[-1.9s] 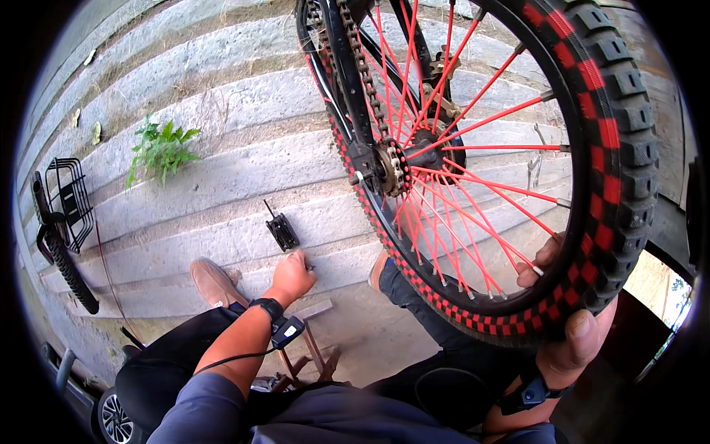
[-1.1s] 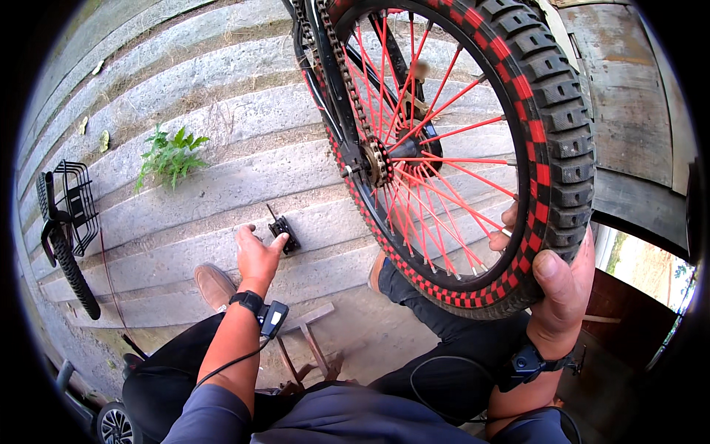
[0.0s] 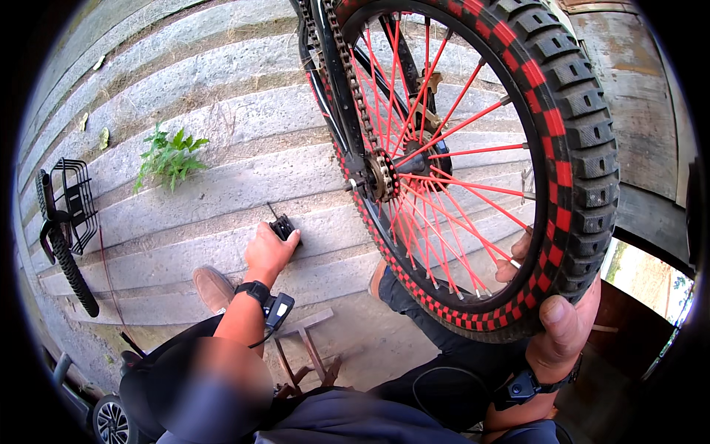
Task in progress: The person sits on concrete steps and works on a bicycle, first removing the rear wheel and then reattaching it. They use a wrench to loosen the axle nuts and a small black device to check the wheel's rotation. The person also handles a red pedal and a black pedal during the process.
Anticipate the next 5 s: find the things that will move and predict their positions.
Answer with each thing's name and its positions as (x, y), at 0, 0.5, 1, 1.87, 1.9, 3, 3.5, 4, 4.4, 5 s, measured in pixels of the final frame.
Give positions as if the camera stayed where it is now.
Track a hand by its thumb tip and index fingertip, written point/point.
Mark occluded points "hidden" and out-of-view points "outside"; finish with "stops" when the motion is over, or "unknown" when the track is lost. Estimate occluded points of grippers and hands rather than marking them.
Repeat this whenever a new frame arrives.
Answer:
black folding hex key multi-tool: (284, 230) (287, 237) (217, 215) (307, 431) (307, 431) outside (490, 429) (501, 415) (526, 435) (515, 435)
small silver wrench: hidden hidden (218, 285) (282, 428) (285, 428) hidden hidden hidden hidden hidden
left hand: (296, 234)/(268, 234) (290, 238)/(280, 241) (218, 198)/(218, 208) (296, 399)/(279, 357) (308, 401)/(289, 356) outside/(396, 404) (470, 401)/(426, 363) (483, 415)/(443, 363) outside/(457, 355) (488, 429)/(461, 371)
right hand: (561, 300)/(544, 221) (552, 302)/(543, 217) (482, 312)/(489, 237) (518, 307)/(507, 263) (521, 302)/(509, 257) (589, 412)/(609, 314) outside/(499, 360) (518, 417)/(514, 350) (580, 439)/(595, 395) outside/(548, 397)

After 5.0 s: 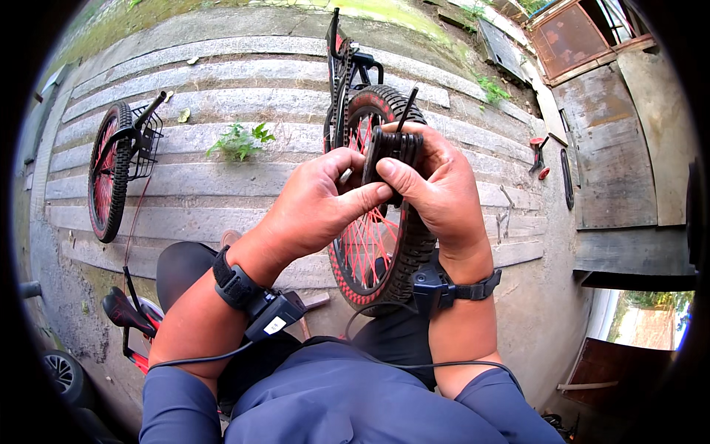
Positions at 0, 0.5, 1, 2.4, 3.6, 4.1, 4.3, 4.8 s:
black folding hex key multi-tool: (390, 161) (472, 139) hidden hidden (411, 179) (419, 183) (418, 181) (416, 177)
small silver wrench: hidden (294, 221) hidden (347, 168) (356, 173) (358, 173) (356, 170) (352, 161)
left hand: (390, 189)/(379, 172) (330, 130)/(340, 144) (316, 122)/(312, 123) (334, 166)/(328, 173) (343, 173)/(335, 176) (349, 177)/(339, 178) (345, 171)/(336, 173) (339, 158)/(338, 168)
right hand: (387, 162)/(387, 131) (482, 114)/(471, 117) (421, 169)/(418, 163) (417, 177)/(408, 172) (427, 173)/(414, 170) (429, 185)/(419, 178) (428, 181)/(424, 172) (437, 168)/(422, 165)

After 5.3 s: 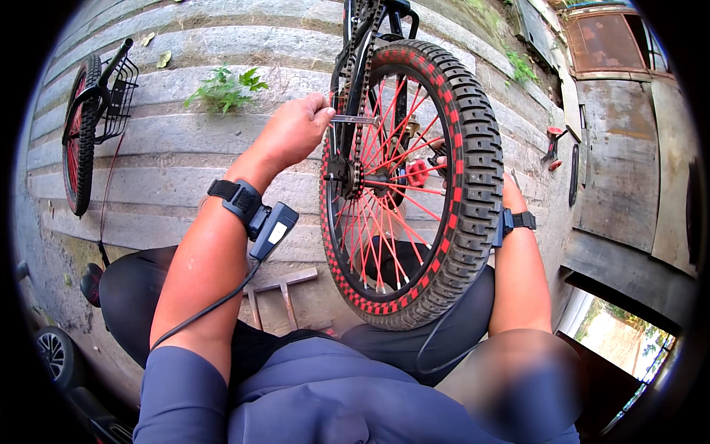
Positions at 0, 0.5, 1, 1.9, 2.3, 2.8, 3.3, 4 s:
small silver wrench: (351, 119) (374, 128) (378, 132) stops
left hand: (332, 111)/(324, 117) (357, 122)/(344, 126) (361, 131)/(351, 134) (365, 136)/(355, 138) stops

